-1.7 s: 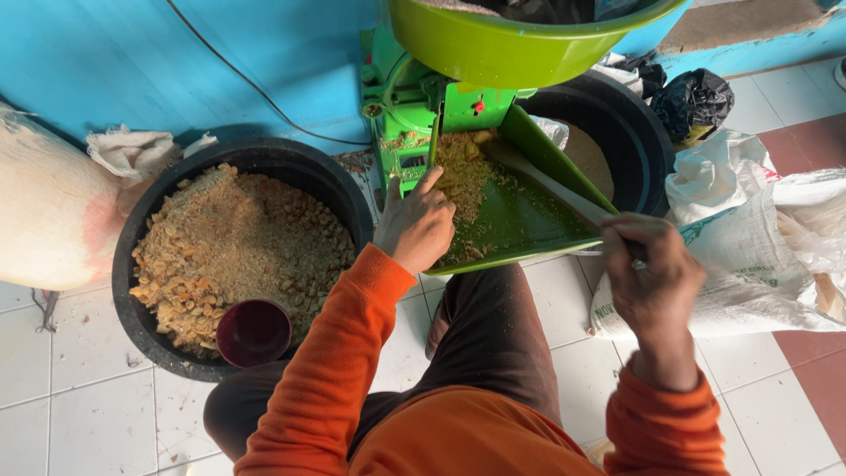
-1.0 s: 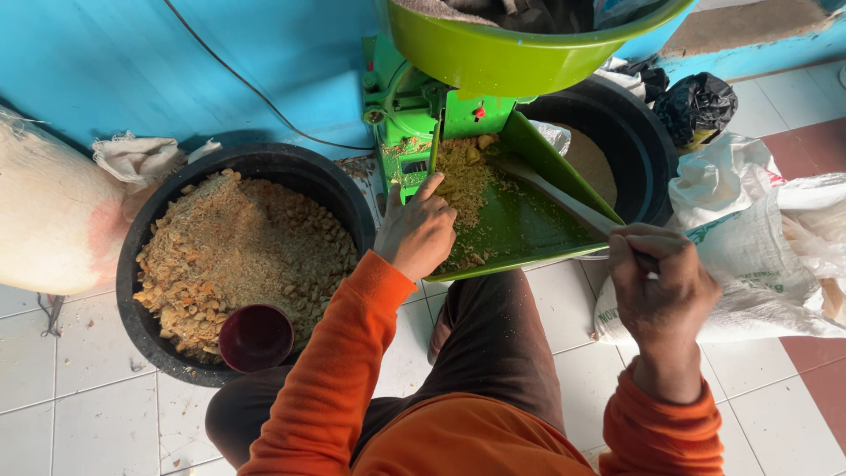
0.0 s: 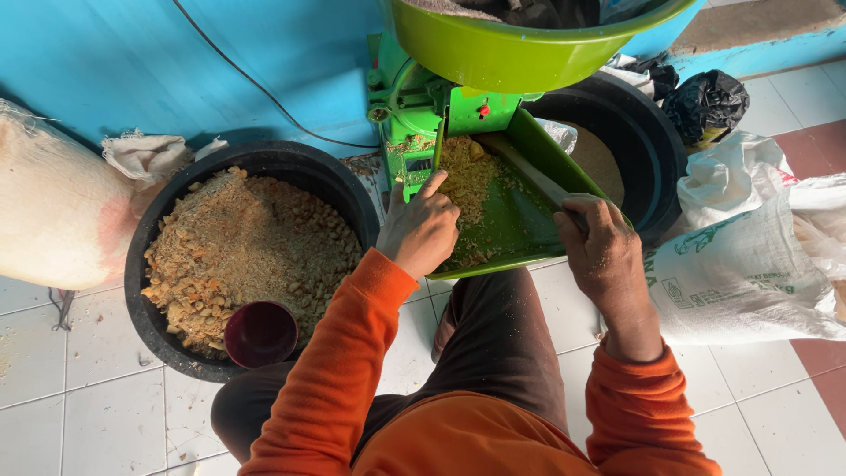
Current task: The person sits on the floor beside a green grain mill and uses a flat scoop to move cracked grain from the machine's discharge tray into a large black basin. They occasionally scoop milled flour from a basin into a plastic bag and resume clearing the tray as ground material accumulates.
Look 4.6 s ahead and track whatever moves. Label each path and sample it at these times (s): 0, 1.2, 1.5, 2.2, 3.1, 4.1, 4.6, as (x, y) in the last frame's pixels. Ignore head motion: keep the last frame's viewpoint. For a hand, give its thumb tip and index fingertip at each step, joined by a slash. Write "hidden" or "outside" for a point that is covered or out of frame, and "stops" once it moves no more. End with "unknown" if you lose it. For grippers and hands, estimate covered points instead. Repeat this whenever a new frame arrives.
wooden spatula: (539, 182) (546, 185) (578, 203) (538, 178) (590, 212) (574, 199) (542, 180)
right hand: (559, 215)/(569, 205) (576, 217)/(577, 209) (630, 239)/(634, 225) (561, 212)/(560, 203) (644, 256)/(646, 238) (621, 245)/(623, 229) (566, 214)/(566, 202)

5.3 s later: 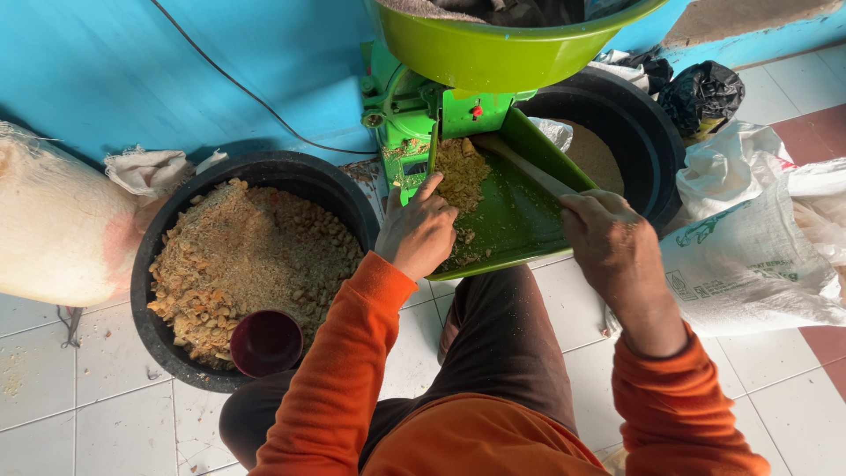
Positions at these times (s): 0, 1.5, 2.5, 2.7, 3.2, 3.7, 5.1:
wooden spatula: (539, 178) (549, 175) (533, 241) (515, 217) (569, 193) (538, 175) (555, 268)
left hand: (447, 227)/(444, 223) (447, 226)/(445, 220) (443, 252)/(438, 261) (433, 247)/(425, 262) (450, 208)/(442, 217) (454, 221)/(453, 219) (483, 294)/(440, 281)
right hand: (568, 210)/(566, 199) (585, 210)/(582, 196) (580, 287)/(572, 256) (544, 263)/(545, 242) (612, 228)/(612, 211) (561, 209)/(559, 195) (639, 313)/(624, 278)

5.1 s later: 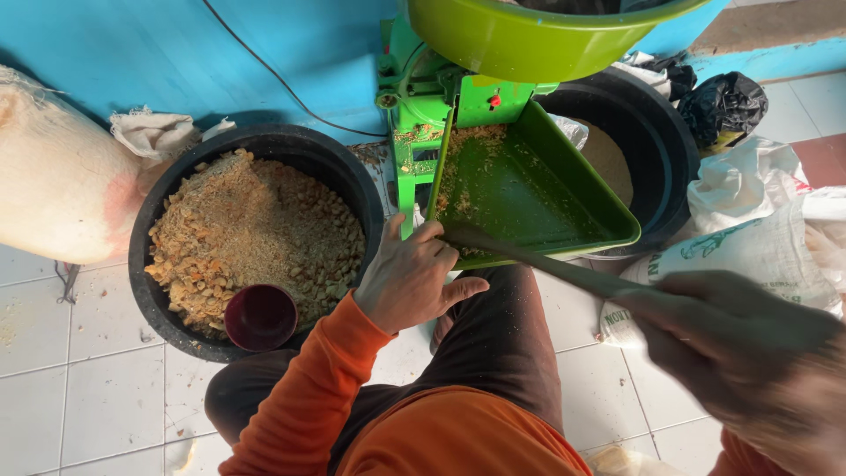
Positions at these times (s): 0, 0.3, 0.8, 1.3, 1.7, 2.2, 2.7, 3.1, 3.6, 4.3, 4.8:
wooden spatula: (562, 270) (519, 197) (559, 196) (564, 189) (552, 166) (561, 169) (575, 182) (577, 190) (592, 186) (703, 203) (568, 164)
left hand: (485, 289)/(442, 272) (502, 264)/(454, 253) (494, 235)/(466, 236) (474, 225)/(454, 240) (472, 227)/(463, 223) (462, 213)/(472, 210) (458, 196)/(465, 180) (476, 198)/(478, 191) (490, 205)/(493, 195) (531, 228)/(520, 187) (515, 206)/(505, 171)
right hand: (644, 323)/(633, 286) (547, 250)/(544, 226) (603, 248)/(603, 227) (624, 241)/(622, 221) (578, 201)/(575, 184) (607, 213)/(606, 194) (659, 224)/(657, 209) (630, 231)/(628, 215) (648, 250)/(656, 230) (795, 302)/(793, 299) (646, 194)/(638, 176)

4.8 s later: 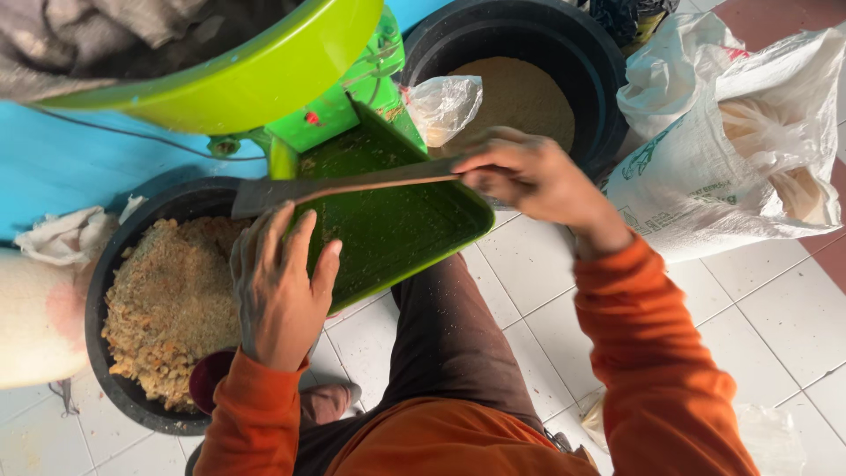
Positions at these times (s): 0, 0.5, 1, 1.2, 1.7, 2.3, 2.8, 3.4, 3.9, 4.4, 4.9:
wooden spatula: (377, 180) (582, 134) (523, 131) (477, 126) (476, 147) (476, 171) (468, 164) (518, 172) (530, 130) (405, 100) hidden
left hand: (335, 247)/(309, 214) (488, 284)/(502, 221) (504, 230)/(527, 196) (511, 225)/(523, 193) (508, 233)/(507, 205) (499, 233)/(513, 202) (508, 235)/(517, 200) (496, 242)/(509, 201) (484, 309)/(514, 286) (202, 385)/(191, 378) (181, 393)/(187, 389)
right hand: (477, 181)/(457, 166) (683, 141)/(684, 147) (557, 104)/(556, 112) (493, 91)/(487, 96) (463, 94)/(459, 98) (519, 166)/(516, 173) (500, 166)/(497, 168) (538, 164)/(528, 153) (642, 165)/(636, 166) (523, 177)/(528, 169) (269, 349)/(271, 312)

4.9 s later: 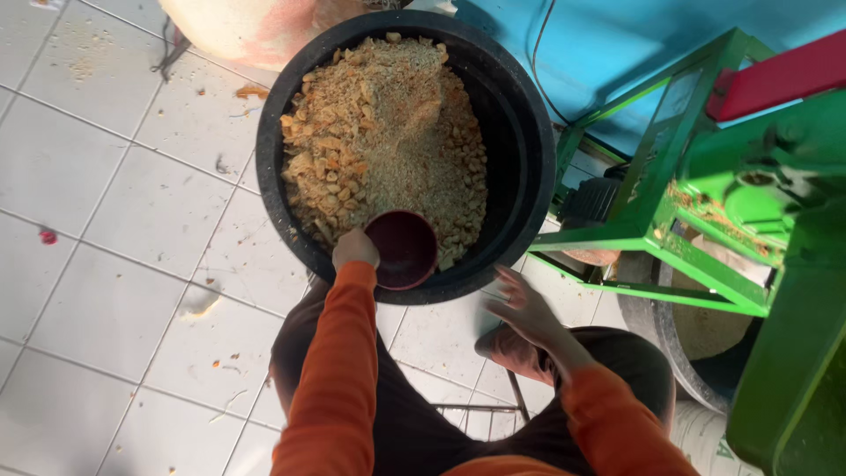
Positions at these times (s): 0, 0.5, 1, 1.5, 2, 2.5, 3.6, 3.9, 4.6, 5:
small maroon plastic bowl: (399, 250) (460, 163) (455, 140) (453, 150) (453, 150) (453, 150) (456, 140) (448, 107) (451, 104) (452, 137)
left hand: (366, 238)/(364, 235) (423, 207)/(395, 187) (442, 207)/(418, 189) (438, 212)/(418, 185) (441, 213)/(422, 186) (440, 210)/(422, 184) (443, 209)/(422, 185) (446, 211)/(426, 186) (447, 213)/(428, 187) (449, 216)/(432, 191)
right hand: (487, 304)/(500, 265) (457, 165)/(485, 141) (463, 175)/(454, 134) (407, 143)/(414, 139) (423, 137)/(425, 139) (517, 88)/(517, 92) (463, 180)/(467, 139) (445, 149)/(453, 107) (459, 141)/(444, 108) (459, 169)/(453, 152)

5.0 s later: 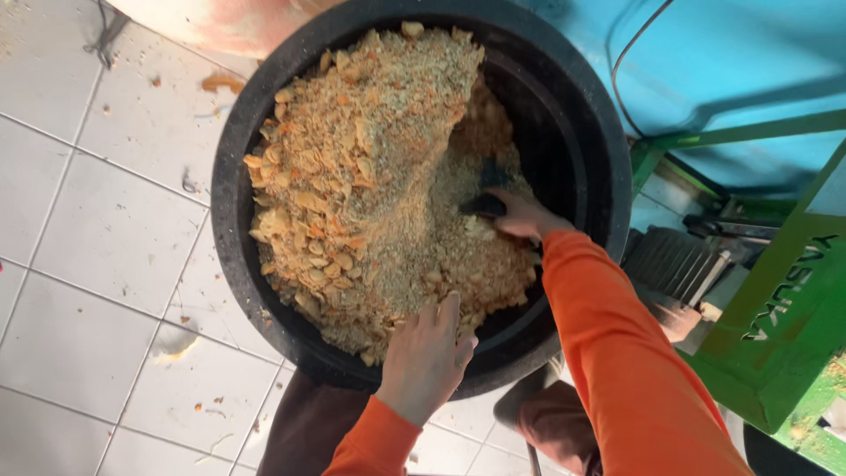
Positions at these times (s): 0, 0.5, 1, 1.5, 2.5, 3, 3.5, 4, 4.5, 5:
small maroon plastic bowl: (486, 204) (506, 280) (484, 147) (488, 202) (487, 240) (489, 256) (510, 295) outside outside outside
left hand: (473, 345)/(451, 298) (466, 347)/(445, 327) (468, 349)/(450, 326) (468, 349)/(458, 314) (409, 329)/(409, 309) (411, 336)/(414, 301) (425, 316)/(413, 288) (540, 446)/(473, 355) outside/(594, 338) outside
right hand: (491, 224)/(485, 192) (500, 283)/(534, 234) (498, 174)/(478, 124) (508, 227)/(494, 191) (485, 227)/(483, 208) (504, 225)/(506, 214) (562, 257)/(540, 235) (607, 361)/(557, 311) (665, 434)/(601, 352) (700, 474)/(628, 382)

